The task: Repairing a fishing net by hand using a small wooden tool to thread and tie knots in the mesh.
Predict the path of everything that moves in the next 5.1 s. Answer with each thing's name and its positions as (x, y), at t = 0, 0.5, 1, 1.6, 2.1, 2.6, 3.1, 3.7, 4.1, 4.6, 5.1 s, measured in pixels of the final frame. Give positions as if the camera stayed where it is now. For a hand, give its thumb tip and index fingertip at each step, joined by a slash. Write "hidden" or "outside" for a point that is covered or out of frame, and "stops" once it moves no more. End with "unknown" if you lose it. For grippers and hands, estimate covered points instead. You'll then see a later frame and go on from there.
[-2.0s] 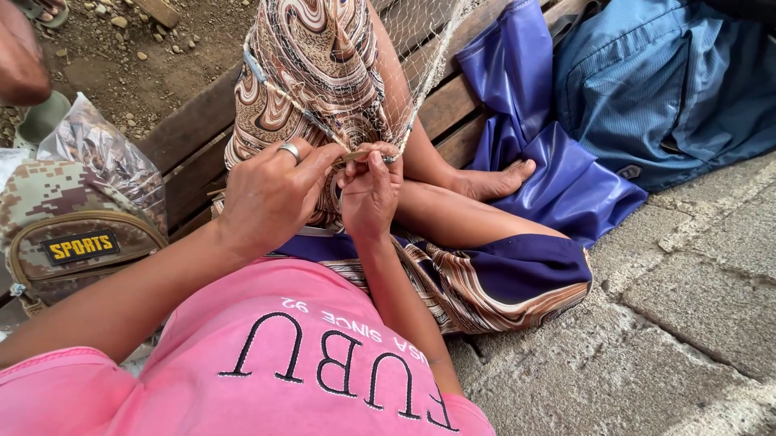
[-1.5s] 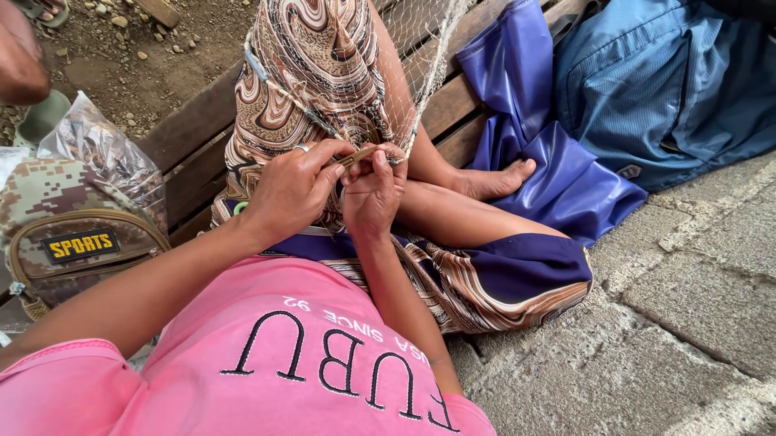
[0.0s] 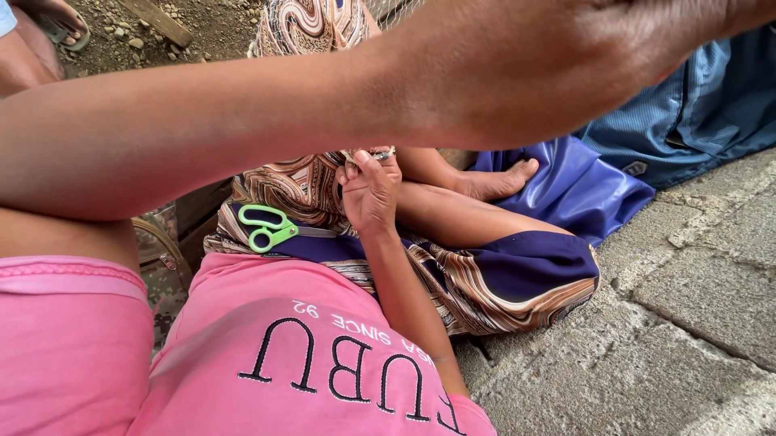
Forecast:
wooden netting needle: hidden hidden hidden (352, 134) (361, 142) (502, 280) (550, 348) (526, 375) (523, 379) (287, 135) (312, 144)
fishing net with weighted edge rope: (373, 148) (375, 133) (396, 92) (385, 84) (384, 84) (375, 87) (372, 90) (372, 94) (369, 94) (374, 87) (377, 90)
right hand: (356, 155)/(367, 149) (355, 155)/(362, 153) (390, 143)/(390, 143) (397, 147)/(392, 144) (395, 152)/(391, 149) (388, 154)/(382, 149) (378, 155)/(376, 148) (382, 164)/(369, 168) (364, 171)/(369, 173) (366, 163)/(368, 166) (370, 162)/(372, 167)

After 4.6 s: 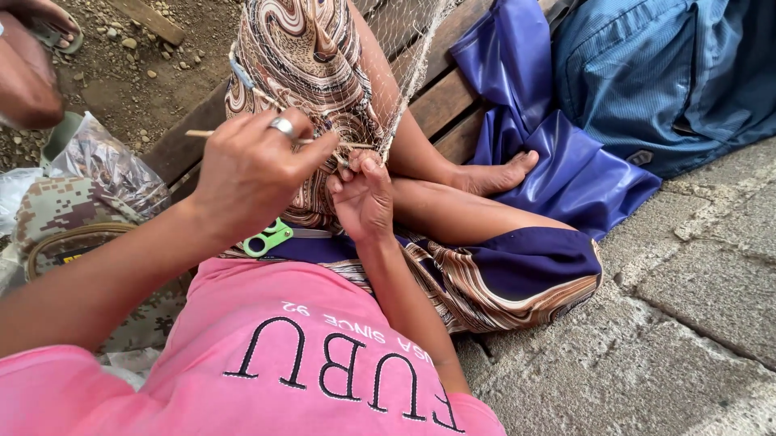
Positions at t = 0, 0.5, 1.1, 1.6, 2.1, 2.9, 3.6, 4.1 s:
wooden netting needle: (273, 139) (301, 146) (368, 136) (318, 89) (252, 28) hidden hidden (373, 268)
fishing net with weighted edge rope: (366, 82) (369, 86) (393, 67) (402, 48) (369, 83) (359, 83) stops
left hand: (309, 140)/(327, 138) (314, 154)/(343, 147) (385, 138)/(374, 137) (403, 121)/(424, 123) (303, 100)/(300, 113) (270, 269)/(309, 266) (339, 274)/(357, 271) (366, 273)/(384, 266)
right hand: (361, 162)/(363, 165) (365, 161)/(366, 166) (365, 151)/(367, 152) (364, 152)/(368, 156) (362, 155)/(366, 161) (358, 155)/(359, 158) (345, 165)/(346, 167) (366, 160)/(358, 162)

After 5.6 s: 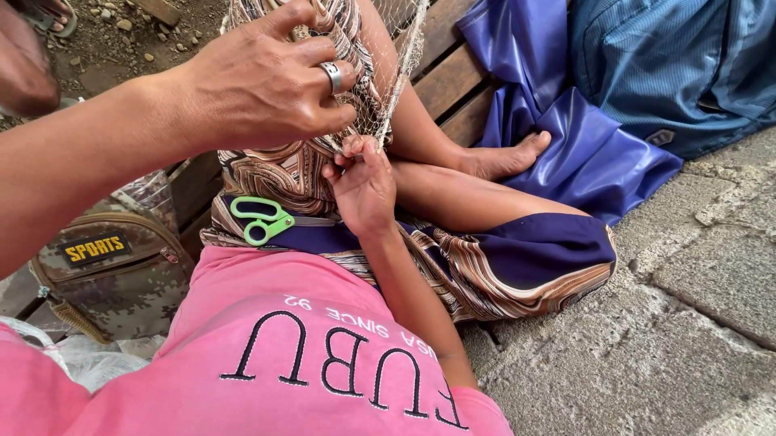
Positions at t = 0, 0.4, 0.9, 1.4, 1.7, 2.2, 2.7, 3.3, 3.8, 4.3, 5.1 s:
wooden netting needle: (333, 48) (323, 54) (320, 107) (331, 148) (343, 183) (238, 206) (217, 240) (228, 225) (335, 241) (233, 85) (351, 145)
fishing net with weighted edge rope: (373, 75) (371, 75) (357, 62) (339, 64) (348, 55) (338, 59) (334, 64) (339, 62) (344, 64) (357, 62) (351, 62)
left hand: (334, 97)/(318, 114) (326, 95)/(317, 115) (361, 155)/(362, 158) (366, 232)/(370, 225) (351, 244)/(358, 237) (238, 187)/(266, 203) (274, 247)/(288, 220) (289, 250)/(312, 235) (352, 244)/(370, 222) (304, 101)/(303, 112) (393, 204)/(397, 215)
right hand: (365, 145)/(358, 153) (365, 147)/(355, 154) (373, 146)/(345, 118) (357, 143)/(340, 139) (361, 124)/(352, 131) (351, 142)/(338, 135) (335, 141)/(333, 140) (341, 138)/(341, 138) (383, 135)/(360, 130) (362, 137)/(365, 136) (373, 149)/(366, 137)

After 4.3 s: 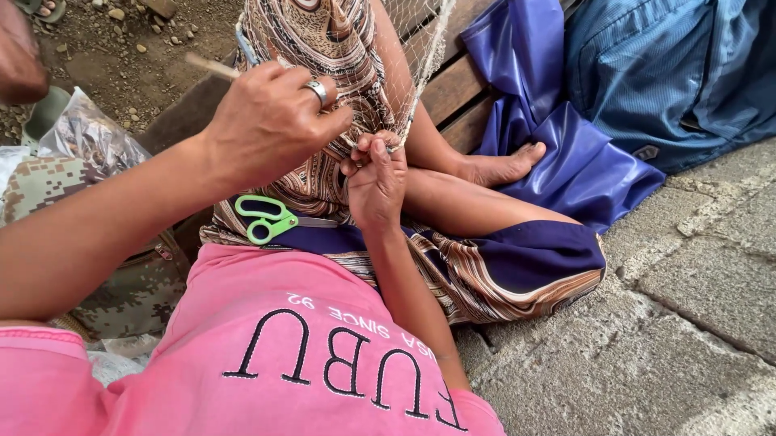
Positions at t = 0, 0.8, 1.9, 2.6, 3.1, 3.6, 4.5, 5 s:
wooden netting needle: (261, 87) (374, 151) hidden hidden hidden (406, 283) (388, 281) (419, 324)
fishing net with weighted edge rope: (376, 70) (368, 70) (374, 121) (380, 76) (401, 88) (382, 79) stops
left hand: (328, 106)/(326, 117) (411, 210)/(415, 220) unknown
right hand: (376, 143)/(379, 142) (384, 155)/(377, 142) (365, 140)/(367, 130) (390, 136)/(384, 131) (403, 139)/(395, 139) (408, 138)/(404, 136) (400, 136)/(403, 126) (394, 135)/(396, 130)

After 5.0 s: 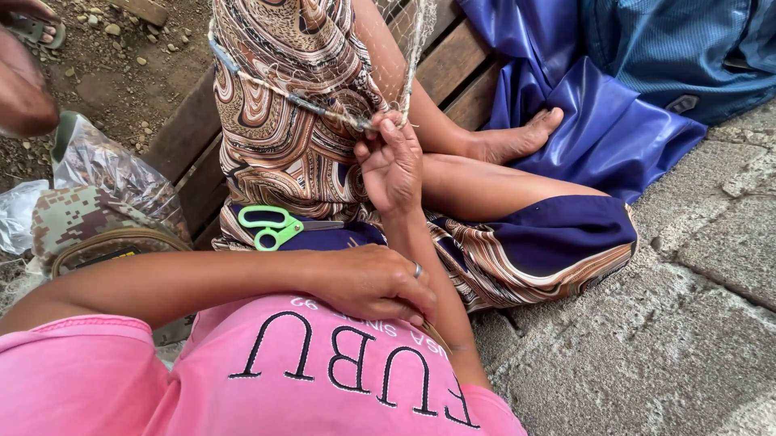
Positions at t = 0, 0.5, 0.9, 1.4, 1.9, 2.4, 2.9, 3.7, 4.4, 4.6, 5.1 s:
wooden netting needle: (424, 325) (408, 239) (395, 175) (381, 101) (377, 105) (377, 105) (375, 105) (387, 211) (509, 324) (501, 317) (480, 318)
fishing net with weighted edge rope: (360, 63) (361, 66) (403, 88) (406, 105) (406, 98) (392, 107) (391, 105) (358, 68) (357, 80) stops
left hand: (421, 322)/(432, 324) (433, 284)/(461, 289) (367, 71)/(360, 86) (385, 85)/(368, 86) (375, 87)/(370, 95) (377, 90)/(370, 99) (378, 90)/(367, 90) (410, 302)/(421, 285) (505, 313)/(528, 322) (498, 307)/(518, 311) (479, 317)/(493, 316)
right hand: (384, 122)/(386, 116) (394, 125)/(395, 121) (383, 130)/(400, 128) (384, 133)/(399, 132) (389, 136)/(402, 132) (383, 139)/(393, 133) (379, 139)/(397, 132) (372, 139)/(383, 118) (368, 149)/(381, 135) (365, 148)/(380, 134) (377, 142)/(383, 132)

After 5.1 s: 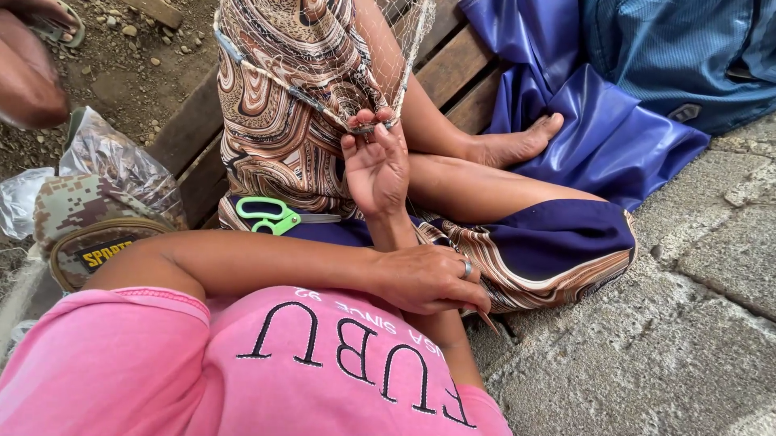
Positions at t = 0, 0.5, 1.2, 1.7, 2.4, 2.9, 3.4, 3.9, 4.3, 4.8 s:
wooden netting needle: (478, 310) (487, 312) (335, 149) (349, 118) (341, 101) (334, 100) (355, 105) (315, 68) (231, 118) (269, 120)
fishing net with weighted edge rope: (358, 65) (359, 68) (367, 64) (368, 61) (364, 51) stops
left hand: (476, 309)/(492, 309) (479, 305)/(490, 308) (332, 159)/(332, 124) (371, 113)/(375, 115) (361, 110)/(366, 117) (357, 104)/(368, 106) (382, 112)/(383, 110) (350, 76)/(341, 72) (295, 103)/(321, 88) (314, 109)/(330, 110)
right hand: (378, 127)/(384, 116) (363, 128)/(379, 111) (399, 122)/(397, 119) (395, 125)/(397, 124) (375, 120)/(376, 112) (397, 115)/(394, 112) (388, 124)/(389, 115) (393, 114)/(394, 110) stops

